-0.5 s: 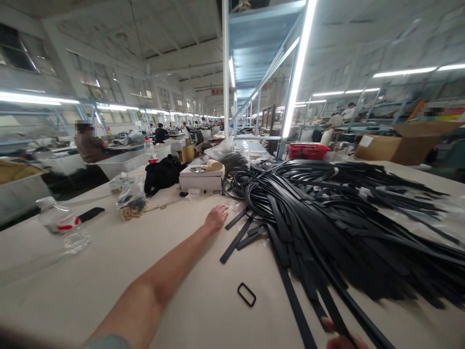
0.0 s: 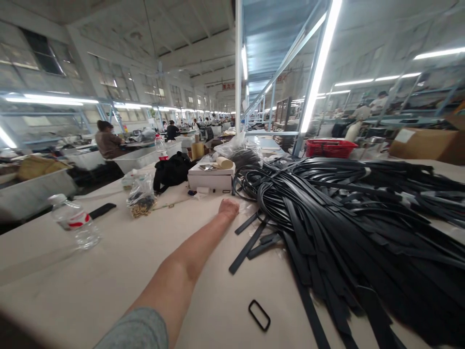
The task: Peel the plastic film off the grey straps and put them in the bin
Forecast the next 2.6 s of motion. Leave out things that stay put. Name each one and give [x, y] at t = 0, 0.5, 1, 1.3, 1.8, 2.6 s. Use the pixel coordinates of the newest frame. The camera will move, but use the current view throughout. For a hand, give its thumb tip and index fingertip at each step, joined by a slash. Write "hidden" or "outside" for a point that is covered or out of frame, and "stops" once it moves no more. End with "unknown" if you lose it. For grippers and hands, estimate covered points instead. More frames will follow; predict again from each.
clear plastic film strip: [243, 206] [236, 262] outside outside outside outside
left hand: [242, 210]/[239, 208] [210, 286]/[205, 290] outside outside outside outside

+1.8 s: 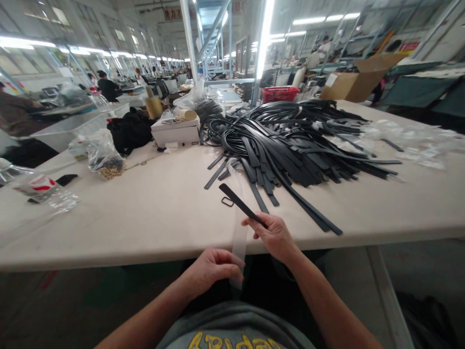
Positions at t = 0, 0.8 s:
dark grey strap: [260, 222] [278, 273]
clear plastic film strip: [239, 242] [242, 202]
left hand: [242, 270]/[244, 268] [251, 214]/[249, 220]
right hand: [247, 220]/[242, 225] [274, 277]/[279, 304]

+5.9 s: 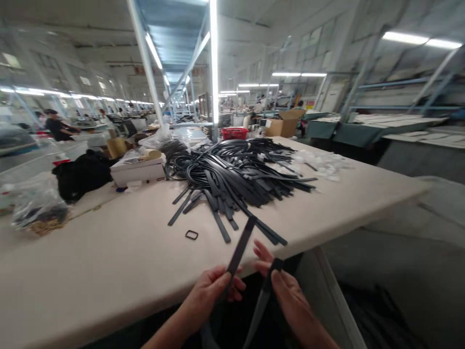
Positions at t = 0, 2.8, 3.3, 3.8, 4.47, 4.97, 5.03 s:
bunch of dark grey straps: [251, 213] [251, 213] [251, 213] [251, 206] [232, 198] [237, 182] [238, 182]
left hand: [233, 272]/[242, 271] [217, 299]/[220, 291] unknown

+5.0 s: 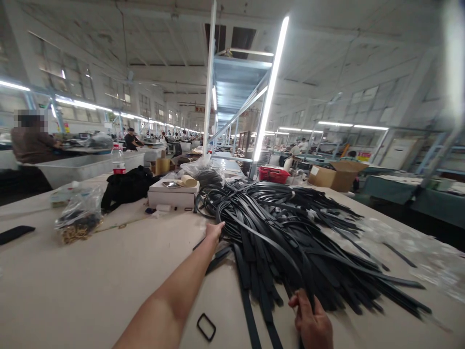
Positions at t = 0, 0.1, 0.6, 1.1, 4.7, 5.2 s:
bunch of dark grey straps: [280, 248] [280, 248] [278, 249] [256, 242] hidden hidden
clear plastic film strip: hidden hidden hidden hidden [209, 228] [203, 221]
right hand: [298, 288]/[293, 299] [298, 288]/[292, 298] [299, 286]/[292, 293] [292, 302]/[278, 311] unknown

